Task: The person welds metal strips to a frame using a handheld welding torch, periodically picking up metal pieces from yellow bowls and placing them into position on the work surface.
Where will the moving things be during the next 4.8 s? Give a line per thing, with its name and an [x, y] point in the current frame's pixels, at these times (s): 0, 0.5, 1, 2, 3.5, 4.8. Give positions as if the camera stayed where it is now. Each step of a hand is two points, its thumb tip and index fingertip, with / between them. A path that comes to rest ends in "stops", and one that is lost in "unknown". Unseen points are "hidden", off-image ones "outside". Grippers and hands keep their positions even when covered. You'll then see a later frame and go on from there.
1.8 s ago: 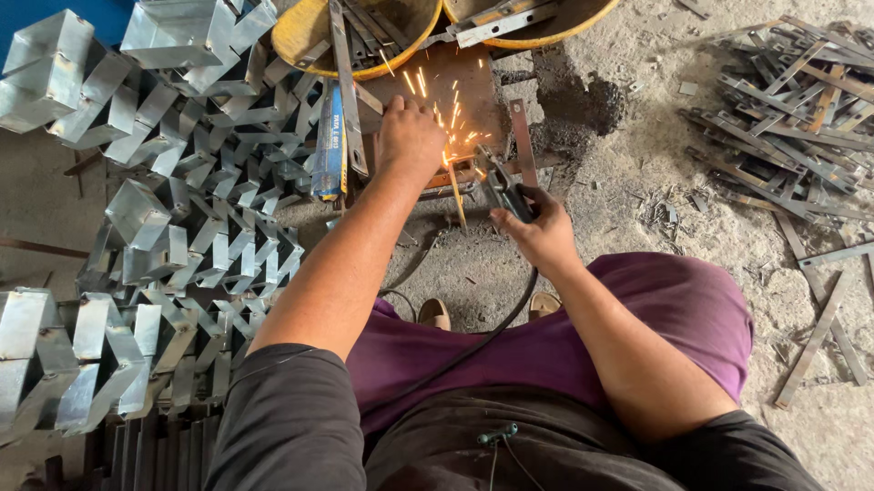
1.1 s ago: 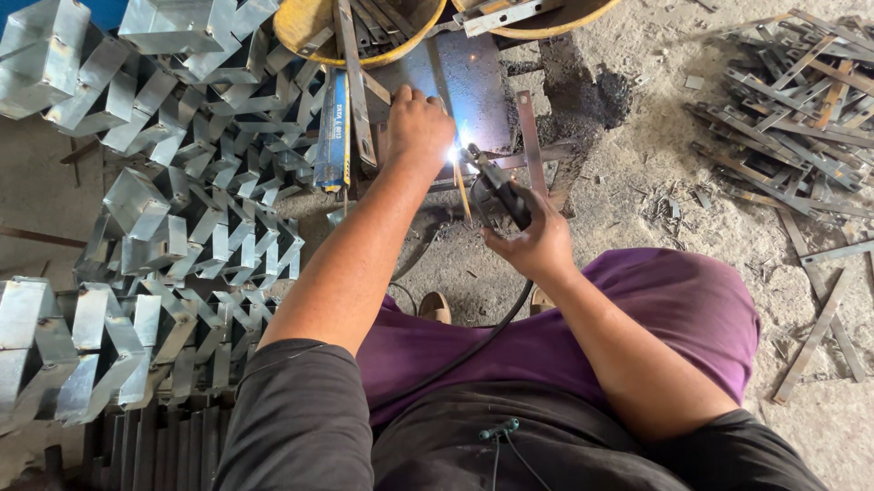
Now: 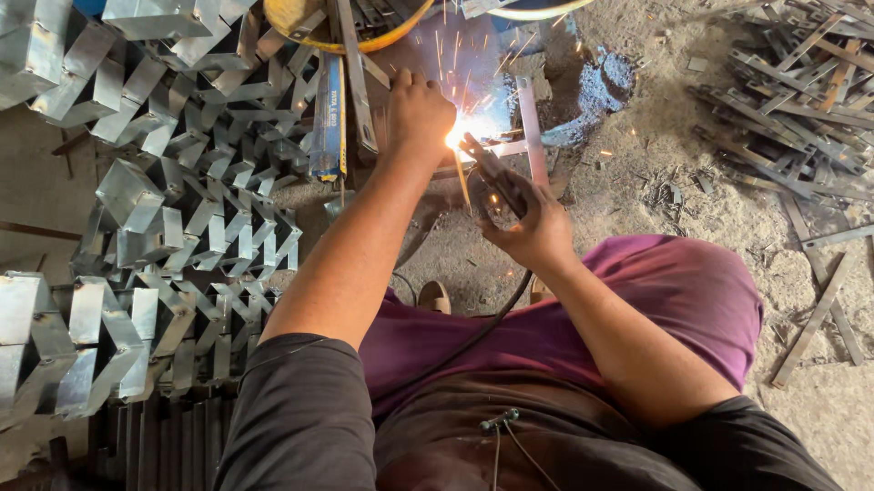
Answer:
black welding electrode holder with cable: [494, 175] [495, 177] [493, 176] [861, 276] [851, 364] [851, 364]
welded H-shaped bracket with a rusty orange strip: [451, 154] [449, 157] [449, 157] [445, 169] [836, 80] [836, 80]
left hand: [428, 118]/[428, 116] [434, 118]/[431, 115] [428, 117]/[425, 113] [431, 181]/[438, 160] [534, 257]/[537, 234] [547, 238]/[556, 214]
right hand: [485, 225]/[516, 173] [481, 224]/[512, 175] [480, 224]/[509, 174] outside [605, 146]/[619, 141] [449, 34]/outside

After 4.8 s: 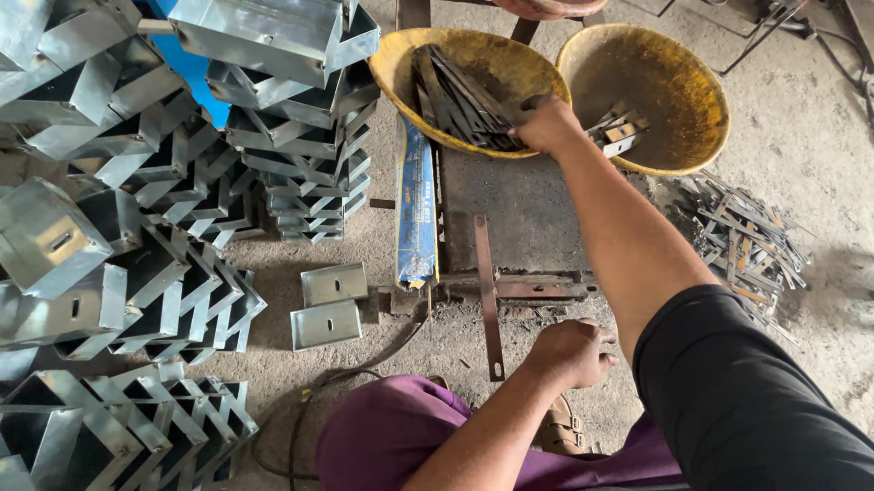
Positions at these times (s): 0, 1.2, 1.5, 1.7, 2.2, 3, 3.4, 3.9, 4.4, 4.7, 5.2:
flat dark steel strip with end holes: hidden [538, 259] [489, 250] [459, 258] [447, 262] [449, 264] [447, 264] [446, 259] [452, 269] stops
flat grey steel strip with end holes: hidden [595, 297] [658, 277] [627, 312] [655, 284] [639, 285] [646, 284] [637, 256] [607, 265] stops
left hand: [614, 362]/[611, 337] [553, 308]/[546, 296] [492, 297]/[480, 276] [467, 297]/[445, 266] [457, 294]/[435, 266] [464, 288]/[443, 274] [461, 293]/[436, 261] [458, 279]/[423, 254] stops
right hand: [508, 133]/[521, 107] [643, 346]/[636, 315] [664, 362]/[638, 324] [626, 354]/[611, 338] [648, 349]/[638, 326] [631, 346]/[632, 320] [637, 341]/[637, 318] [638, 300]/[640, 285] [602, 302]/[608, 284] stops

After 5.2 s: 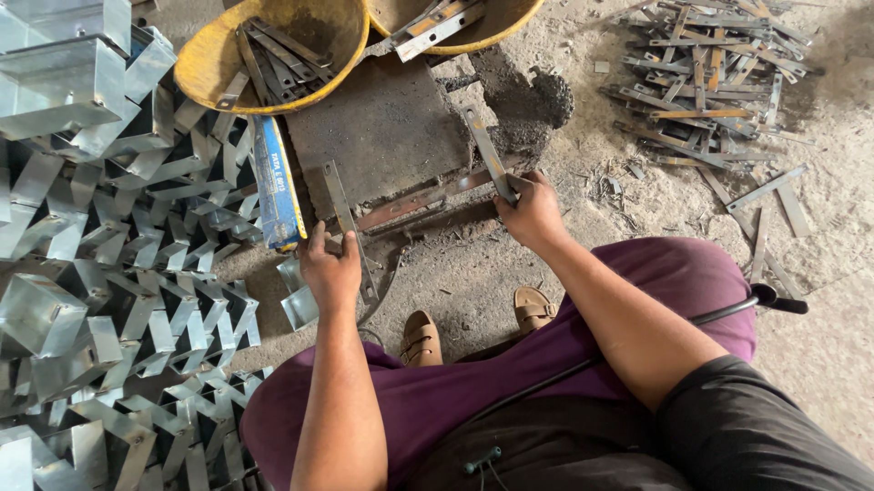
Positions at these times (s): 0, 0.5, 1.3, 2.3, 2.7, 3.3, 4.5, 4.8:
right hand: [499, 198]/[501, 182] [498, 200]/[506, 180] [496, 200]/[504, 193] [510, 199]/[512, 170] [501, 205]/[506, 177] [500, 205]/[505, 175] [511, 240]/[535, 232] [518, 239]/[533, 224]

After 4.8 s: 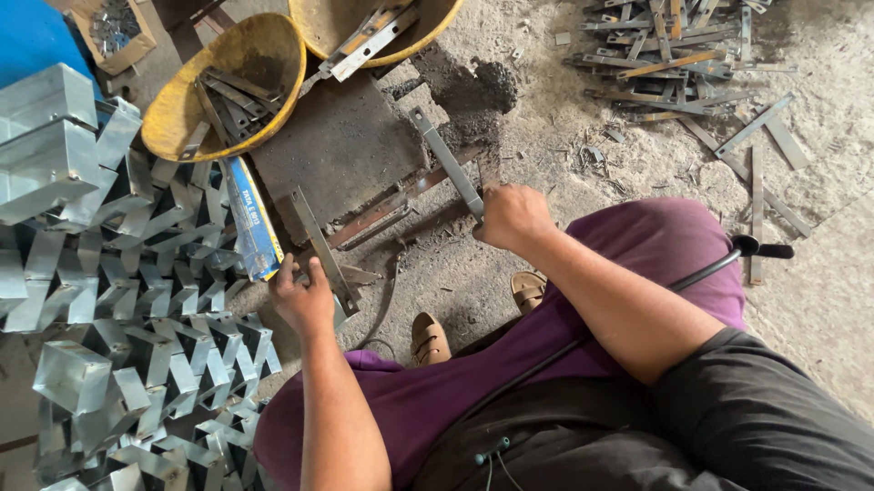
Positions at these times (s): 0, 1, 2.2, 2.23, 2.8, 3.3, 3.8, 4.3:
flat dark steel strip with end holes: [324, 251] hidden [329, 234] stops
metal crossbar with holes: [371, 46] [387, 59] [423, 201] [423, 200] [385, 202] [388, 203] [388, 202] [381, 207]
left hand: [315, 262]/[291, 256] [367, 95]/[354, 72] [407, 243]/[393, 214] [404, 240]/[393, 212] [364, 223]/[361, 203] stops
right hand: [482, 234]/[496, 216] [480, 184]/[487, 166] [465, 149]/[444, 163] [464, 149]/[442, 163] [495, 120]/[486, 120] [473, 136]/[469, 127] [469, 140]/[468, 132] [468, 146]/[468, 138]

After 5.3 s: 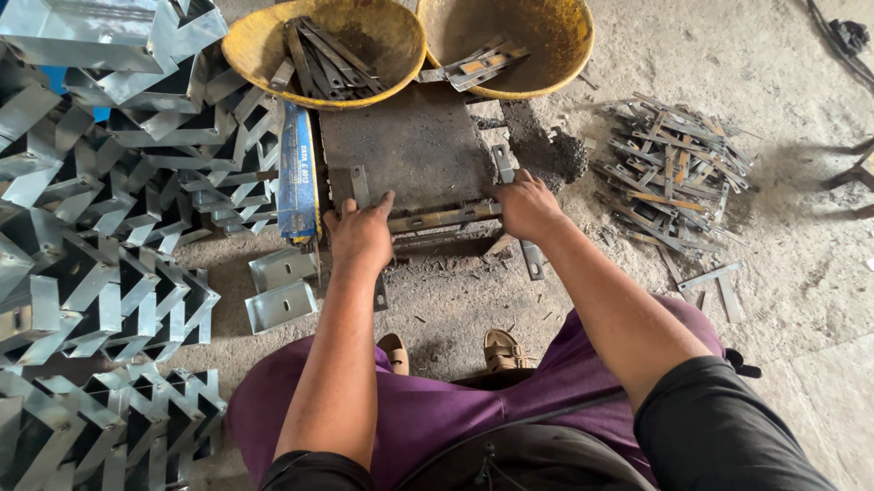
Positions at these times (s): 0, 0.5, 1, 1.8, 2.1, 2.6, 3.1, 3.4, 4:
black welding electrode holder with cable: [742, 364] [742, 364] [728, 364] [634, 237] [592, 240] [584, 237] [581, 233] [583, 239] [582, 240]
left hand: [372, 225]/[392, 191] [437, 260]/[438, 218] [457, 257]/[454, 213] [463, 262]/[454, 213] [461, 260]/[450, 212] [462, 257]/[453, 208] stops
right hand: [510, 209]/[481, 185] [678, 271]/[715, 255] [715, 333]/[701, 342] [593, 245]/[616, 227] [562, 264]/[590, 224] [554, 261]/[581, 221] [553, 261]/[579, 222] [552, 262]/[576, 223] [551, 265]/[573, 227]

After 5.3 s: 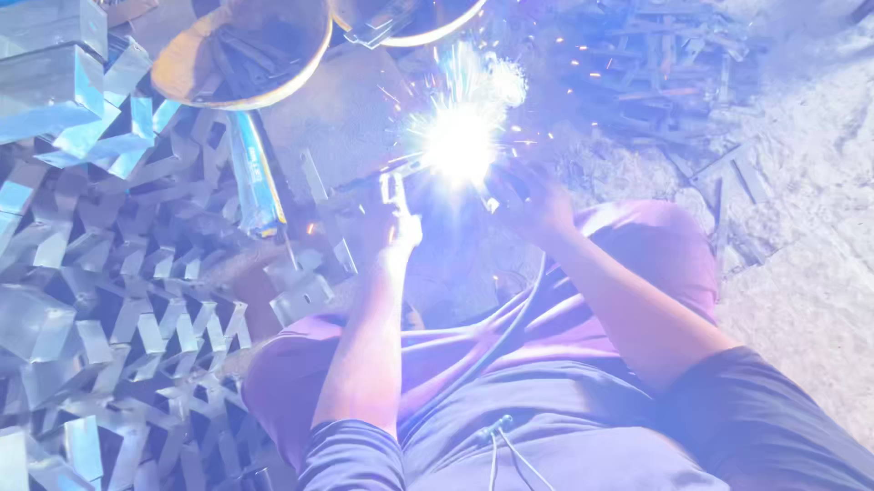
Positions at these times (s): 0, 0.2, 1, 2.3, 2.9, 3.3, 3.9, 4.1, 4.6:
black welding electrode holder with cable: [508, 177] [540, 153] [333, 253] [336, 255] [343, 253] [342, 253] [348, 253] [345, 256] [494, 139]
metal crossbar with holes: [385, 177] [387, 174] [396, 178] [406, 170] [405, 174] [408, 171] [408, 172] [406, 171] [393, 181]
left hand: [418, 217]/[393, 169] [416, 212]/[396, 171] [383, 218]/[378, 195] [424, 219]/[413, 174] [424, 220]/[410, 174] [420, 218]/[407, 174] [422, 220]/[406, 177] [423, 220]/[403, 178] [412, 229]/[396, 183]
right hand: [492, 203]/[503, 161] [558, 141]/[535, 140] [357, 279]/[333, 236] [348, 276]/[336, 236] [356, 276]/[344, 235] [353, 276]/[347, 238] [356, 273]/[351, 237] [346, 269]/[339, 228] [516, 157]/[494, 153]

